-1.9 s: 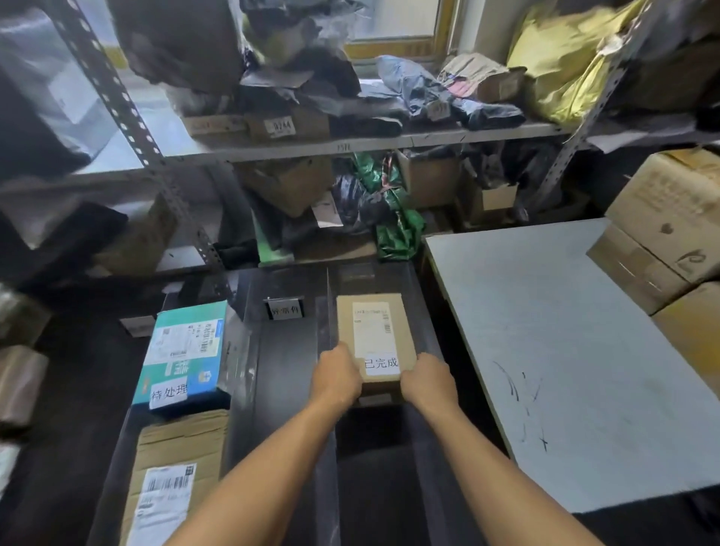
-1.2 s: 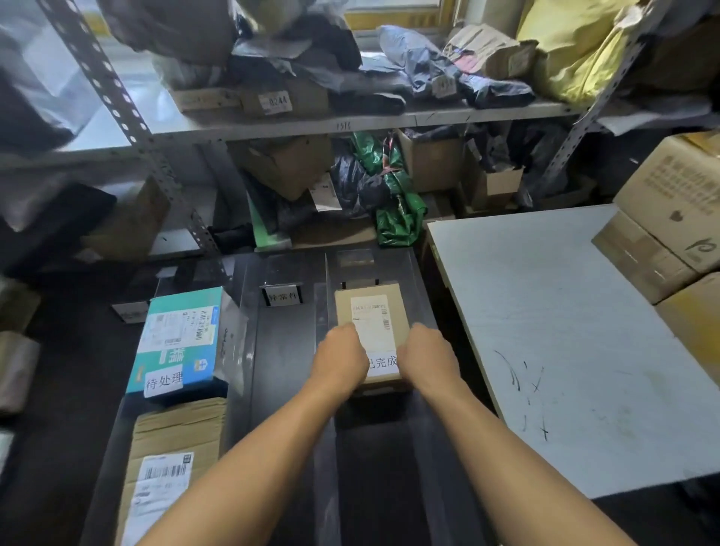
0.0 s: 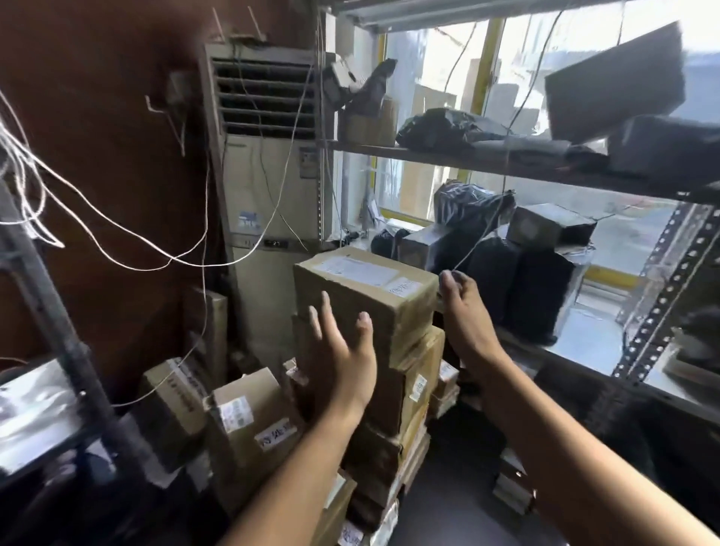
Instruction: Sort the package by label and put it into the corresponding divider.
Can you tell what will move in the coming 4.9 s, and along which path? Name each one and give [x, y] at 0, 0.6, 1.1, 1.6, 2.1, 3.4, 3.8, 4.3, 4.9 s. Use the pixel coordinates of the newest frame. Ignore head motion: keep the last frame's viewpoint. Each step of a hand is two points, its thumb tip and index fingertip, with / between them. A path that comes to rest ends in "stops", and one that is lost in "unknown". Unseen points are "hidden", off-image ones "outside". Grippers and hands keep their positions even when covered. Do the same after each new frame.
medium brown box with 待处理 label: [366, 295] [363, 291] [413, 252] [633, 418] outside outside outside stops
brown 已完成 box with 0150 tag: hidden hidden hidden hidden [309, 518] [309, 518] [309, 518] [309, 518] [320, 529]
left hand: [363, 311]/[322, 288] [378, 294]/[339, 285] [400, 261]/[388, 232] [558, 390]/[567, 359] outside outside outside outside/[238, 535] outside
right hand: [443, 271]/[448, 273] [427, 265]/[415, 281] [489, 245]/[470, 260] outside/[685, 468] outside outside outside [351, 519]/[352, 491] [338, 486]/[351, 480]

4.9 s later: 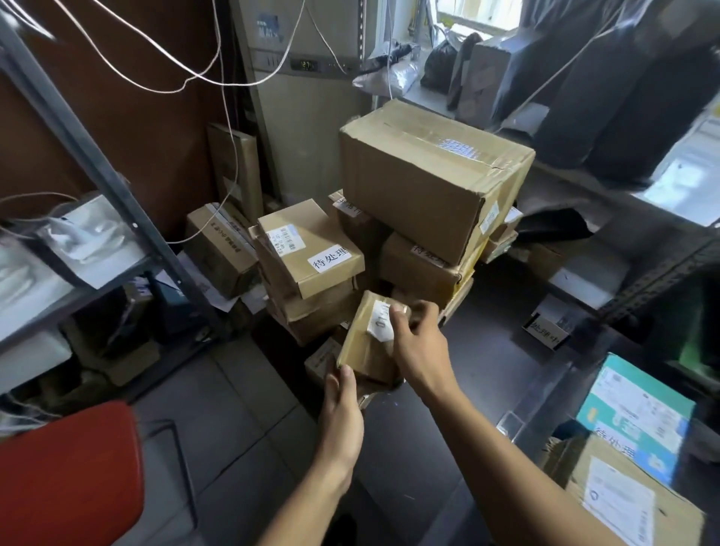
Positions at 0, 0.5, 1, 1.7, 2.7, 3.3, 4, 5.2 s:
brown 已完成 box with 0150 tag: [375, 338] [503, 454] [605, 463] outside outside outside hidden hidden
left hand: [345, 362]/[333, 357] [464, 464]/[483, 440] [588, 545]/[589, 471] outside outside outside [614, 341]/[590, 277] [294, 291]/[273, 264]
right hand: [395, 303]/[406, 301] [591, 444]/[541, 458] outside/[646, 514] outside outside outside [638, 303]/[639, 262] [348, 261]/[349, 253]

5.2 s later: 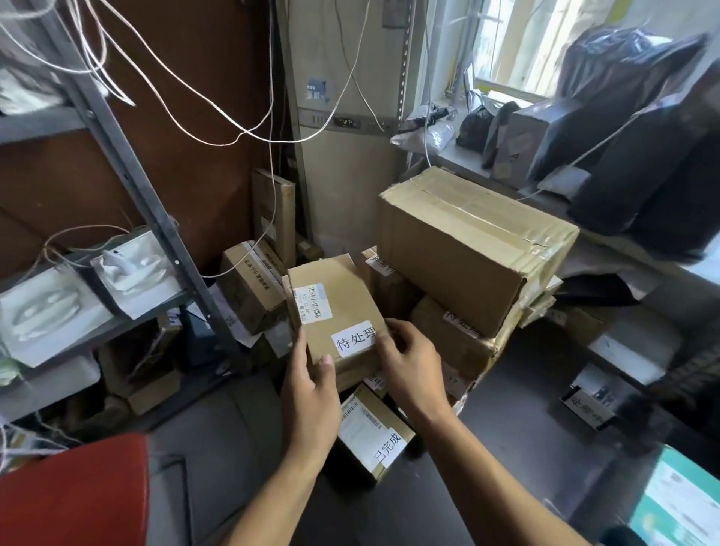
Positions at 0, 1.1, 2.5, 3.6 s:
flat brown box with 待处理 label: [335, 313] outside outside hidden
left hand: [323, 355]/[305, 324] outside outside/[662, 509] [472, 243]/[433, 235]
right hand: [380, 328]/[381, 317] outside outside [584, 206]/[541, 229]

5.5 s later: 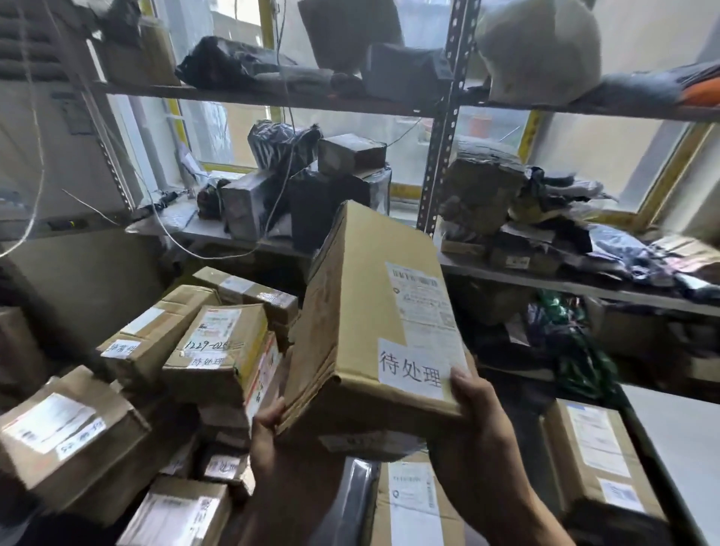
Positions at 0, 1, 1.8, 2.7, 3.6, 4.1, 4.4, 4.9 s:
large brown 待处理 box with 0332 tag: [380, 332] [453, 363] [456, 335] [431, 489] [419, 426] stops
left hand: [292, 390]/[316, 377] [418, 365]/[427, 343] [425, 322]/[443, 325] [403, 515]/[392, 458] [367, 484]/[362, 432] [90, 365]/[103, 326] [82, 333]/[105, 327] [179, 355]/[177, 359]
right hand: [446, 384]/[420, 324] [502, 396]/[494, 352] [501, 344]/[487, 315] [479, 538]/[484, 476] [523, 529]/[506, 474] [320, 308]/[317, 289] [226, 320]/[232, 328] [221, 344]/[244, 339]

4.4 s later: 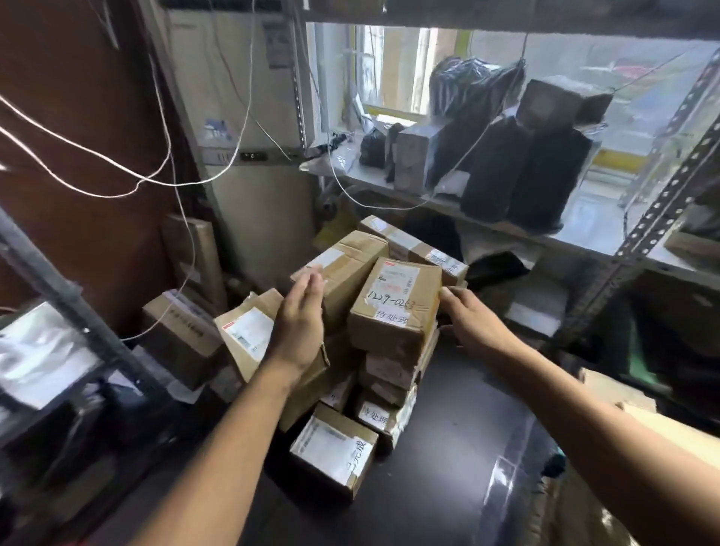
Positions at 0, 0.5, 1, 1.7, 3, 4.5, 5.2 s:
brown box with handwritten 1229-0253: [395, 306] [399, 301] [439, 244] [656, 358] [643, 388] stops
white and orange box with 已完成 label: [396, 366] [396, 366] [396, 366] [396, 366] [396, 366] [423, 303] outside
left hand: [325, 268]/[332, 265] [370, 304]/[361, 305] [411, 257]/[403, 252] [621, 361]/[615, 354] [630, 283]/[593, 250] [405, 311]/[406, 300] outside
right hand: [438, 283]/[432, 291] [411, 303]/[425, 302] [464, 261]/[463, 250] [711, 386]/outside outside [431, 324]/[425, 311] outside

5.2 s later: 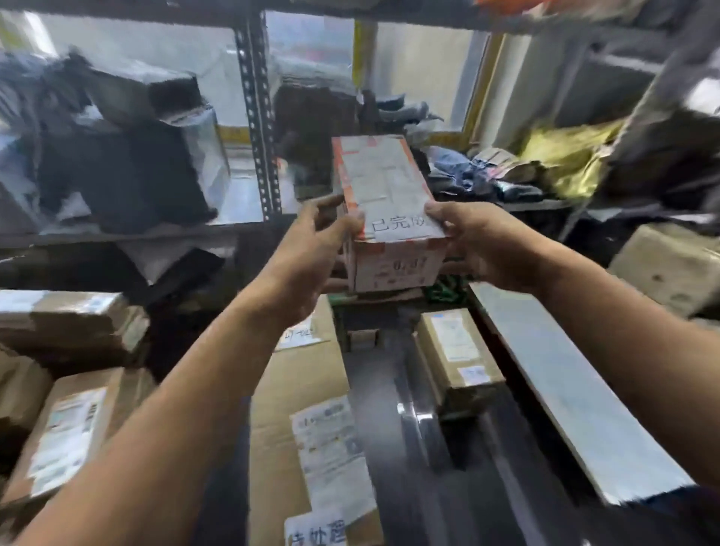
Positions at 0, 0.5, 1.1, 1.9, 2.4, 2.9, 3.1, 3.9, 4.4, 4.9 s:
white and orange box with 已完成 label: [386, 208] [564, 329] [529, 475] [491, 464] [533, 460] hidden hidden hidden hidden hidden
small narrow brown box with 处理中 label: [70, 433] [70, 433] [70, 433] [70, 433] [70, 433] [70, 433] [70, 433] [70, 435] [179, 400] [221, 410]
left hand: [360, 208]/[351, 199] [541, 350]/[530, 314] [513, 485]/[511, 482] [484, 479]/[480, 476] [507, 290]/[502, 305] [19, 235]/[42, 242] outside [53, 471]/[40, 457] [158, 436]/[153, 422] [199, 444]/[202, 424]
right hand: [425, 208]/[407, 224] [580, 336]/[562, 341] [565, 499]/[553, 512] [523, 488]/[514, 485] [505, 277]/[491, 278] [88, 220]/[82, 235] [25, 339]/[52, 351] [65, 455]/[72, 453] [182, 433]/[182, 420] [226, 438]/[232, 421]

